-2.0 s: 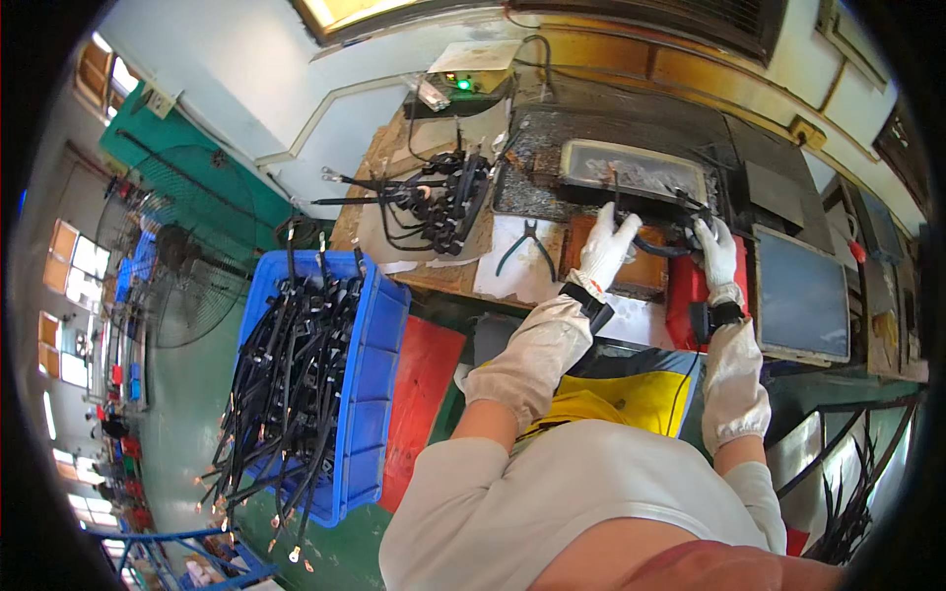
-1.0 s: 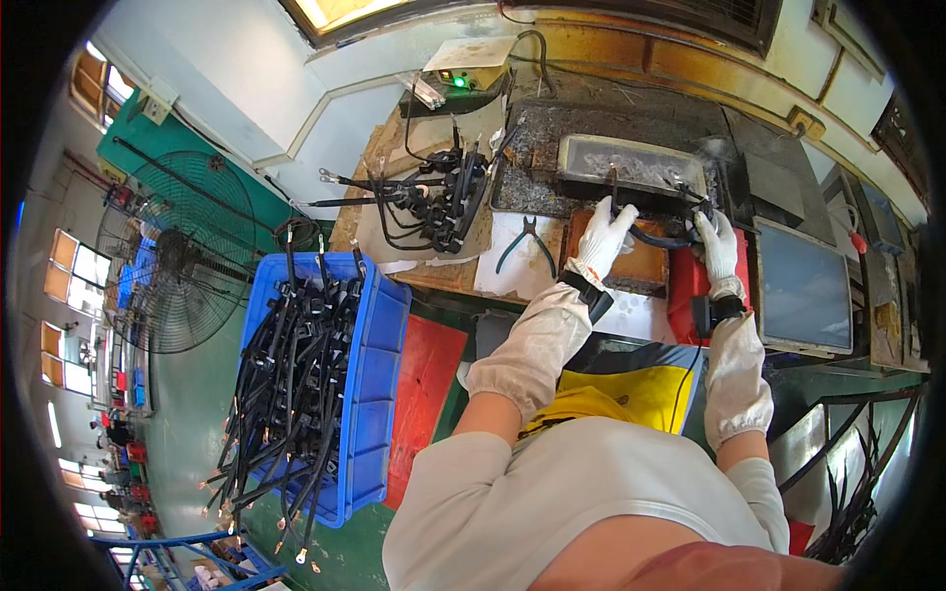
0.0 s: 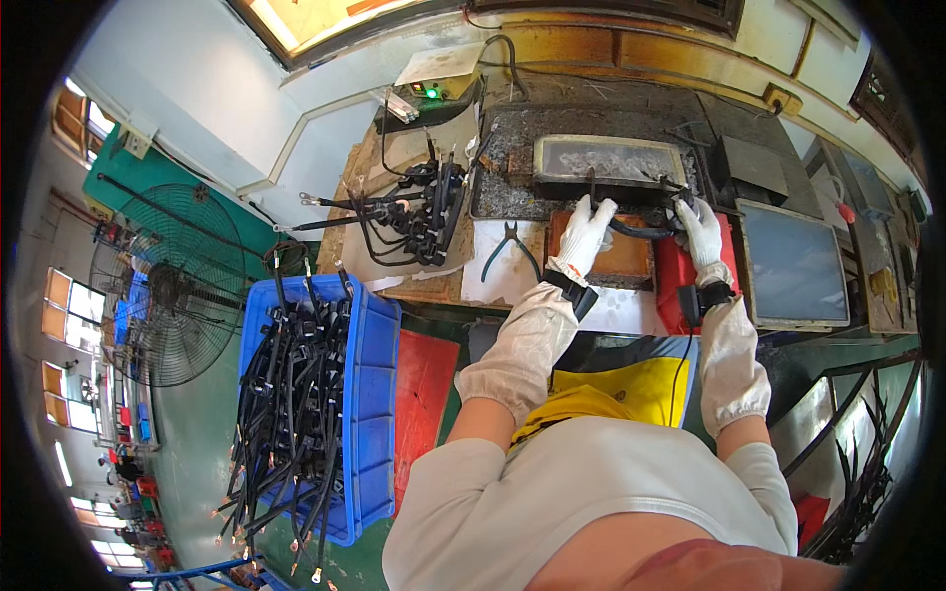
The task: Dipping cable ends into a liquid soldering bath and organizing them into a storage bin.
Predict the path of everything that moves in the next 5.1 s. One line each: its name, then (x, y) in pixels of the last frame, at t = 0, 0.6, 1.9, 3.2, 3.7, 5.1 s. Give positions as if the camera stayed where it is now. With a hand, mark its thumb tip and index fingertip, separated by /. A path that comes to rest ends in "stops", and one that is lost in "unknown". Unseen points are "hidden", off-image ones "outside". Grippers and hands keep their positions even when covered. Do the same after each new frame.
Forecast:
black cable assembly with tinned lugs: (650, 232) (651, 233) (651, 233) (649, 233) (654, 238) (683, 236)
left hand: (611, 201)/(605, 211) (611, 204)/(606, 211) (611, 204)/(607, 212) (610, 205)/(605, 211) (616, 205)/(612, 206) (624, 228)/(610, 195)
right hand: (682, 203)/(679, 202) (681, 203)/(679, 202) (681, 200)/(678, 201) (679, 202)/(677, 203) (686, 207)/(685, 207) (704, 245)/(712, 224)

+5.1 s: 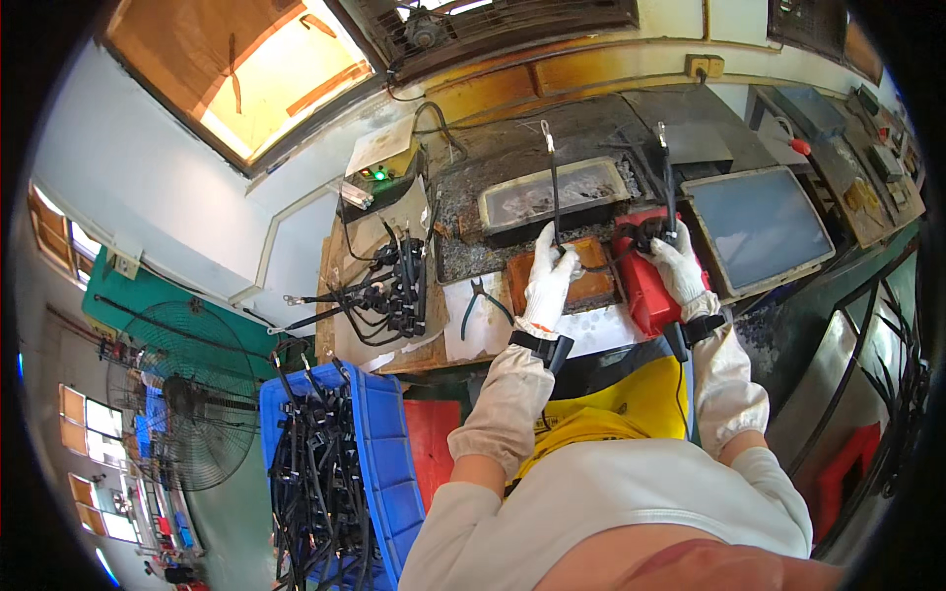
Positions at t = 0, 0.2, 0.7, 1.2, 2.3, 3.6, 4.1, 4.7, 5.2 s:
black cable assembly with tinned lugs: (633, 241) (631, 239) (641, 235) (640, 235) (653, 237) (644, 238) (646, 249) (654, 234) (654, 231)
left hand: (573, 253)/(553, 226) (570, 251)/(555, 223) (580, 238)/(559, 214) (637, 227)/(618, 212) (668, 249)/(663, 220) (570, 260)/(557, 225) (685, 244)/(687, 204) (667, 245)/(660, 214) (669, 241)/(667, 219)
right hand: (656, 242)/(660, 218) (655, 243)/(662, 219) (662, 241)/(668, 219) (665, 241)/(667, 216) (672, 242)/(670, 216) (670, 244)/(668, 219) (664, 238)/(663, 215) (671, 239)/(669, 217) (680, 233)/(668, 218)

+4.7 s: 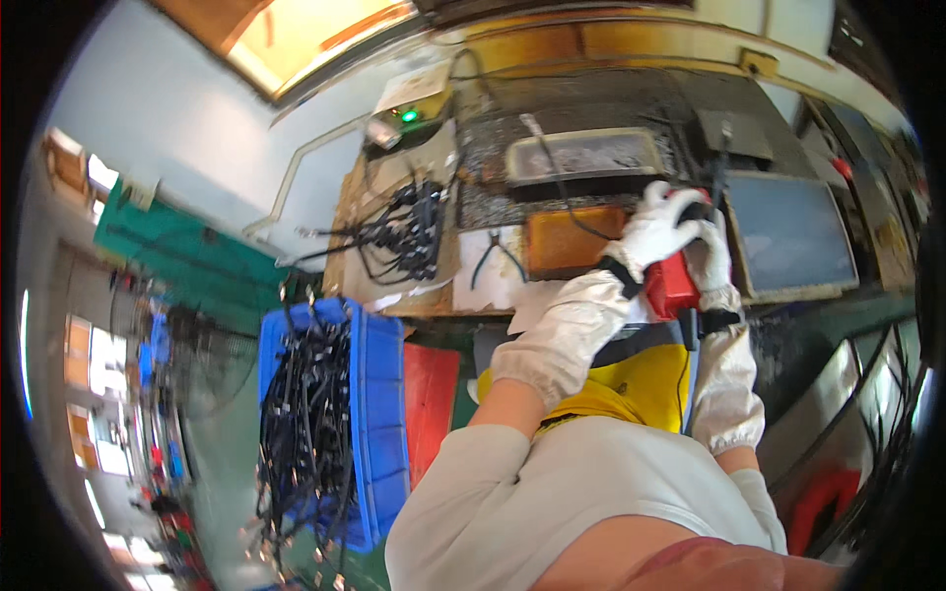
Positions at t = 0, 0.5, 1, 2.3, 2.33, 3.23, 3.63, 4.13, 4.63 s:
black cable assembly with tinned lugs: (683, 216) (682, 213) (531, 216) (434, 214) (432, 215) (431, 211) (432, 210) (427, 210) (420, 222)
left hand: (694, 229)/(692, 196) (697, 226)/(698, 203) (552, 220)/(547, 198) (449, 232)/(443, 216) (448, 231)/(442, 214) (453, 243)/(439, 216) (440, 237)/(440, 223) (437, 232)/(437, 224) (443, 258)/(431, 237)

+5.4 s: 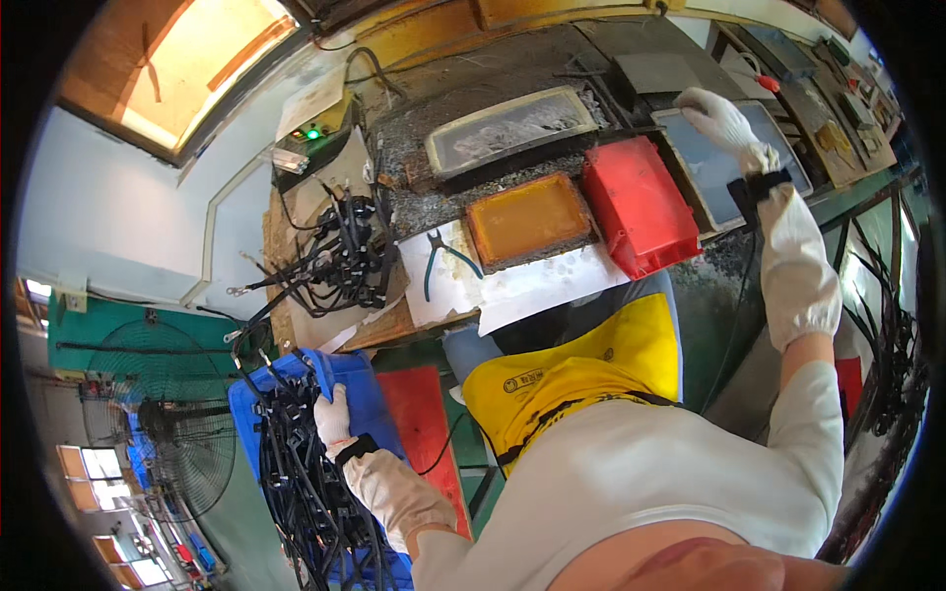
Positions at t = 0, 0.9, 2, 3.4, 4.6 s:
flat metal scraper: hidden (628, 102) (461, 122) (559, 95) (503, 110)
right hand: (687, 114)/(680, 104) (640, 109)/(637, 106) (473, 78)/(469, 83) (570, 65)/(568, 71) (514, 72)/(510, 79)

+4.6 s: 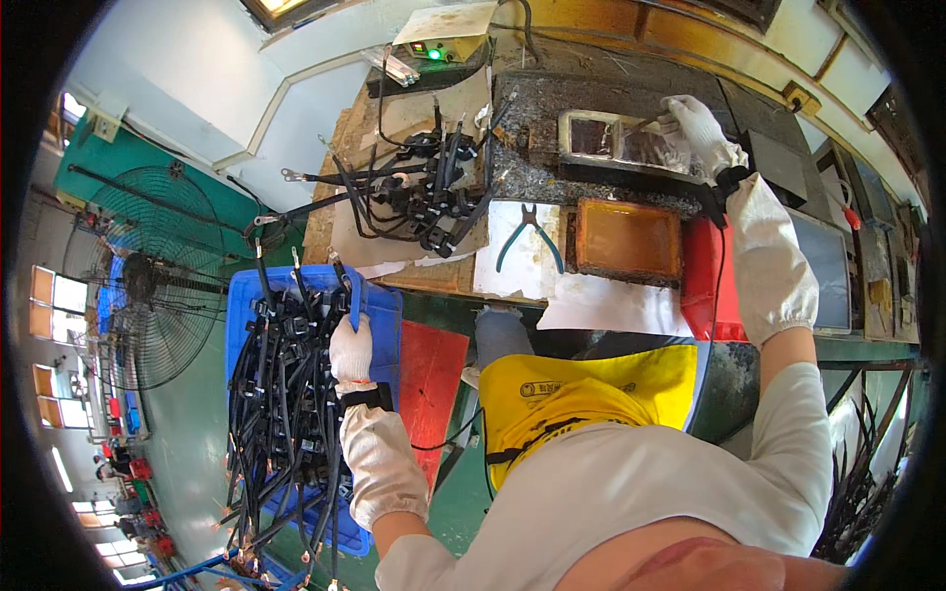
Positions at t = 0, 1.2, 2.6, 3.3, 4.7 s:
flat metal scraper: (643, 127) (693, 147) (720, 116) (718, 130) (747, 153)
right hand: (671, 100)/(662, 103) (719, 137)/(708, 136) (735, 119)/(726, 114) (741, 128)/(738, 124) (770, 136)/(763, 136)

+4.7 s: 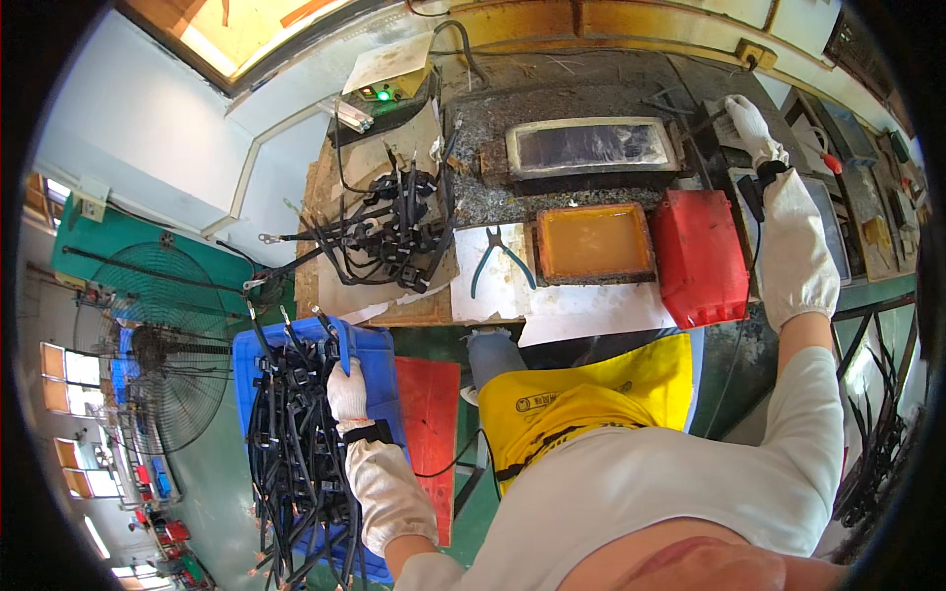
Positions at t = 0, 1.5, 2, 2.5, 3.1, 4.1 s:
left hand: (352, 360)/(350, 367) (361, 342)/(358, 348) (352, 349)/(342, 347) (332, 492)/(331, 483) (335, 490)/(337, 485) (318, 476)/(334, 469)
right hand: (723, 101)/(716, 103) (715, 212)/(704, 201) stops

